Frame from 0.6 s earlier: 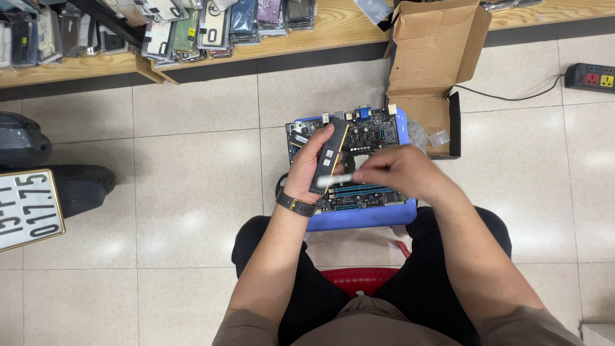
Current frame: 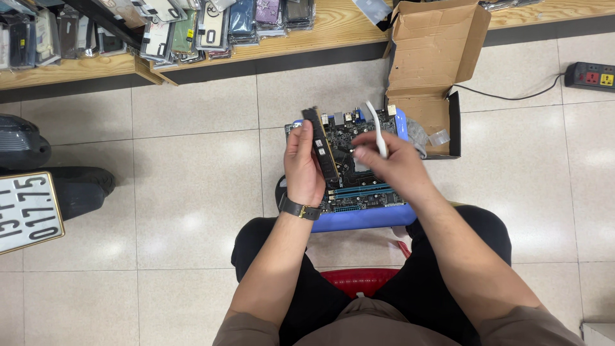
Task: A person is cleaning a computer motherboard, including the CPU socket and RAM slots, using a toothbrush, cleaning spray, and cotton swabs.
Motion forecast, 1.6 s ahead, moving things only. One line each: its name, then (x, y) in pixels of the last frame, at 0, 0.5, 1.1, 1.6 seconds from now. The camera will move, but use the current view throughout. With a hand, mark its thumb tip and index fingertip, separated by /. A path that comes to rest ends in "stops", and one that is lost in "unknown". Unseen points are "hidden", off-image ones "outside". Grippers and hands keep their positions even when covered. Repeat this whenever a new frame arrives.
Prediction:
black RAM stick: (321, 143) (364, 137) (363, 156) (359, 171)
white toothbrush: (379, 133) (436, 101) (429, 110) (415, 127)
left hand: (315, 130)/(320, 138) (339, 150)/(349, 149) (303, 164)/(385, 133) (315, 155)/(383, 134)
right hand: (358, 152)/(357, 150) (400, 126)/(396, 131) (391, 133)/(388, 137) (386, 141)/(384, 146)

